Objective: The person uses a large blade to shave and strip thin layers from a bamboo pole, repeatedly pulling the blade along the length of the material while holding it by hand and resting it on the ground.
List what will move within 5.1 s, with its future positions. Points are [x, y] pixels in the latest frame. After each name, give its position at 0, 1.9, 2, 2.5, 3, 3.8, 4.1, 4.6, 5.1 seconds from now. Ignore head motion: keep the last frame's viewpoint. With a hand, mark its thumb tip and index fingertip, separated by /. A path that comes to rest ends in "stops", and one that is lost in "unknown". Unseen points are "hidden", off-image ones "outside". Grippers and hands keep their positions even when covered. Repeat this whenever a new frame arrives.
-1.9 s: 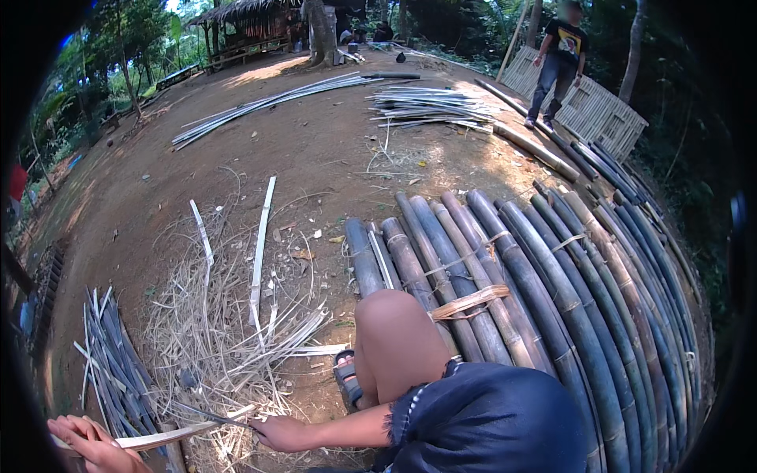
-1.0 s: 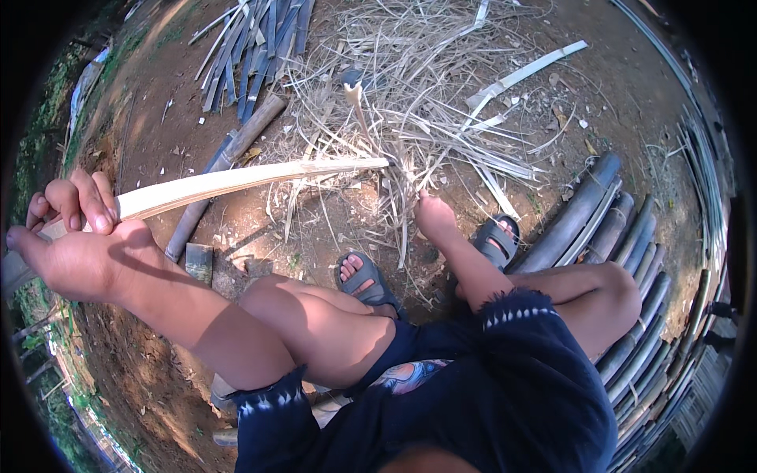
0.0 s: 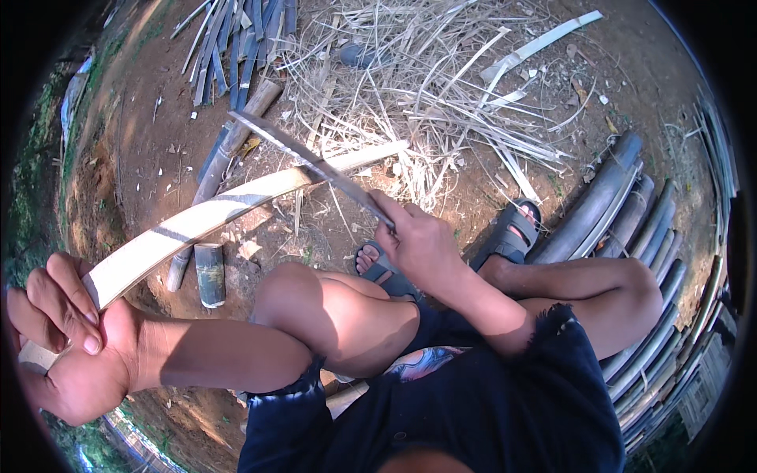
long split bamboo strip: [219, 209] [97, 149] [268, 63] [329, 270] [288, 366] [214, 404] [250, 423] [251, 441] [255, 440]
machete with perforated blade: [325, 171] [463, 323] [463, 323] [463, 323] [463, 323] [435, 192] [405, 306] outside outside
right hand: [383, 226]/[378, 193] [366, 257]/[345, 232] [377, 201]/[331, 213] [318, 108]/[293, 130] [361, 122]/[347, 149] [455, 200]/[460, 195] [483, 262]/[495, 224] [404, 433]/[379, 461] [406, 427]/[396, 447]

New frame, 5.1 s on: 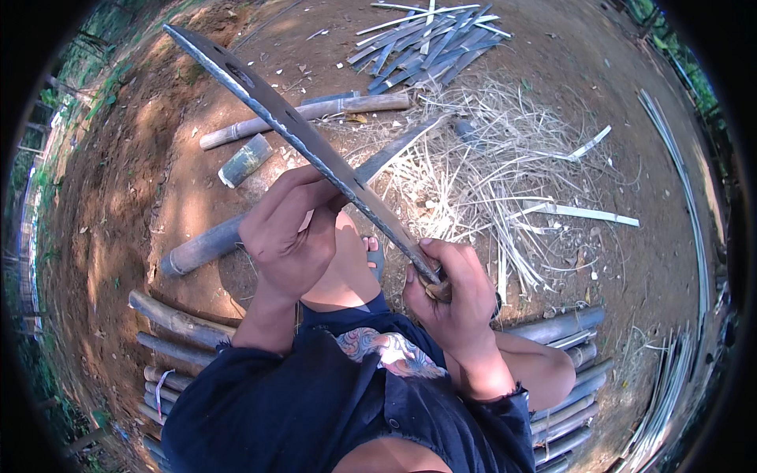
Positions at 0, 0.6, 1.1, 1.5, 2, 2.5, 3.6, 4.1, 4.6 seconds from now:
long split bamboo strip: [388, 154] [387, 156] [386, 161] [440, 174] [497, 198] [460, 183] [407, 164] [302, 186] [335, 193]
machete with perforated blade: [319, 154] [328, 174] [376, 171] [419, 209] [507, 255] [540, 230] [474, 156] [384, 160] [460, 192]
left hand: [330, 191]/[338, 179] [322, 203]/[322, 198] [320, 211]/[299, 199] [111, 320]/[108, 282] [185, 236]/[215, 205] [158, 249]/[205, 243] [161, 263]/[183, 261] unknown
right hand: [411, 269]/[428, 242] [416, 265]/[424, 236] [404, 262]/[414, 224] [373, 294]/[388, 232] [371, 298]/[406, 247] [406, 272]/[423, 220] [432, 235]/[443, 208] [399, 269]/[423, 214] [421, 258]/[432, 233]

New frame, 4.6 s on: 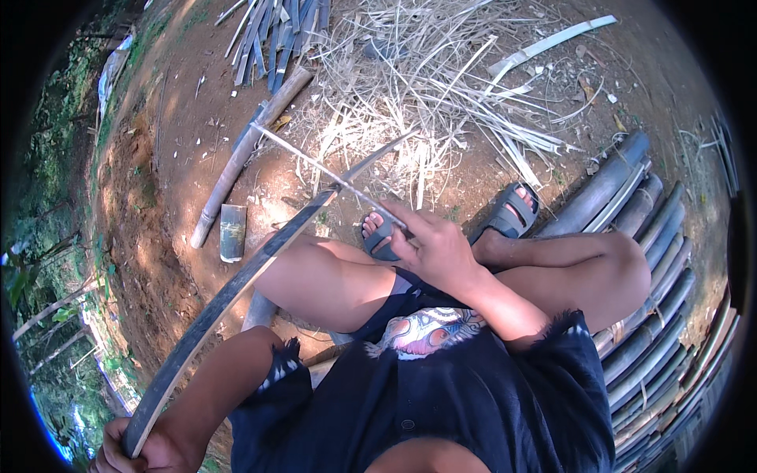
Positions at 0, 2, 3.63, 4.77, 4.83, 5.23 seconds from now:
long split bamboo strip: [263, 260] [215, 273] [219, 247] [243, 252] stops
machete with perforated blade: [341, 183] [285, 218] [262, 219] [310, 227] [340, 197] [388, 167]
right hand: [396, 237]/[388, 206] [383, 277]/[369, 235] [358, 277]/[342, 238] [398, 262]/[389, 232] [397, 254]/[389, 221] [422, 223]/[426, 213]

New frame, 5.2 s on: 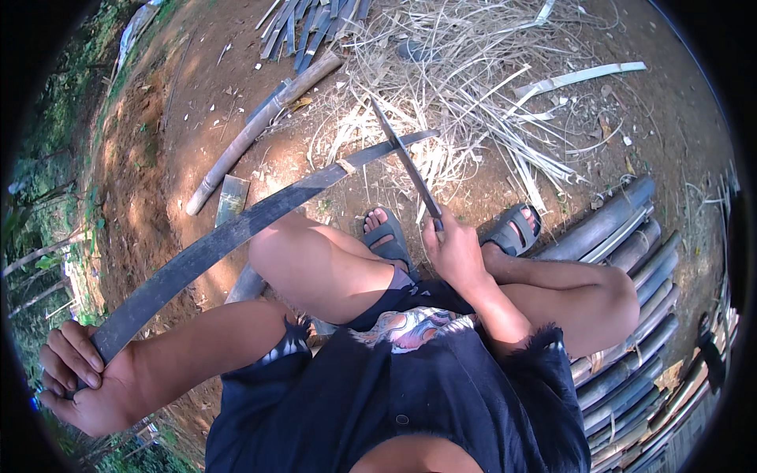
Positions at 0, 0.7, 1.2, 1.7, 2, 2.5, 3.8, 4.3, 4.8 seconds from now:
long split bamboo strip: [251, 222] [274, 219] [253, 216] [268, 199] [273, 192] [263, 186] [265, 180] [273, 166] [272, 173]
machete with perforated blade: [408, 166] [308, 187] [311, 198] [436, 139] [447, 150] [424, 142] [440, 134] [449, 142] [395, 147]
right hand: [432, 225]/[437, 217] [386, 231]/[387, 210] [394, 227]/[387, 203] [462, 177]/[466, 173] [459, 173]/[462, 165] [440, 177]/[446, 172] [464, 162]/[463, 156] [458, 164]/[463, 161] [419, 192]/[420, 174]

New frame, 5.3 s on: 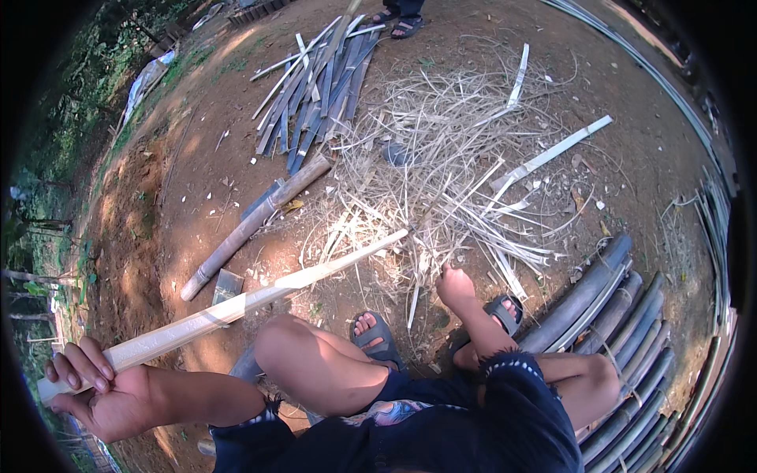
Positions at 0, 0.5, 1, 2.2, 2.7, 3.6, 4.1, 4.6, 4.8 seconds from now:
long split bamboo strip: [234, 307] [244, 300] [253, 329] [270, 345] [264, 322] [244, 295] [215, 318] [207, 209] [188, 196]
machete with perforated blade: [433, 258] [439, 251] [299, 300] [401, 263] [386, 253] [396, 238] [420, 238] [436, 266] [441, 270]
right hand: [441, 278]/[445, 271] [443, 276]/[449, 271] [365, 343]/[363, 317] [425, 302]/[430, 290] [414, 304]/[418, 296] [431, 274]/[432, 264] [426, 270]/[434, 268] [460, 296]/[466, 288] [464, 295]/[467, 291]

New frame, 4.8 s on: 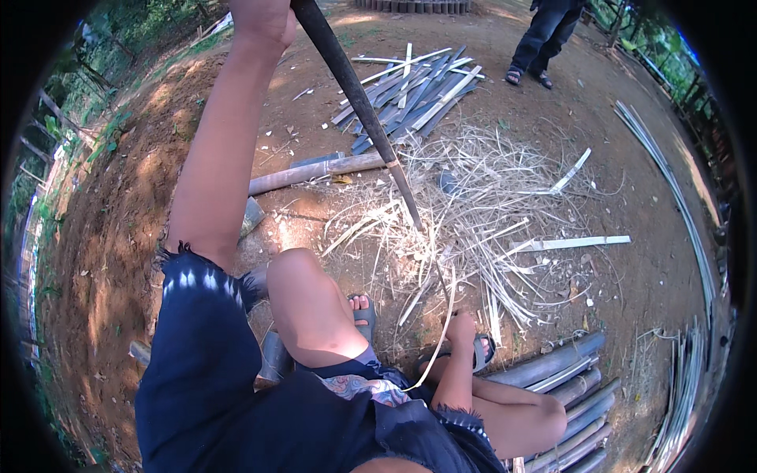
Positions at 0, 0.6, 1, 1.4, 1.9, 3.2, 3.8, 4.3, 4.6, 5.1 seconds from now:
long split bamboo strip: [358, 101] [396, 84] [436, 119] [470, 170] [386, 248] [379, 292] [399, 266] [400, 272] [402, 267] [394, 272]
machete with perforated blade: [445, 287] [442, 304] [442, 304] [442, 304] [438, 296] [373, 300] [400, 270] [402, 271] [440, 223] [438, 218]
right hand: [452, 319]/[455, 318] [451, 244]/[463, 225] [433, 181]/[418, 186] [500, 116]/[472, 115] [456, 339]/[464, 330] [431, 318]/[425, 296] [447, 297]/[441, 275] [452, 288]/[446, 271] [459, 251]/[457, 241] [455, 243]/[457, 234]

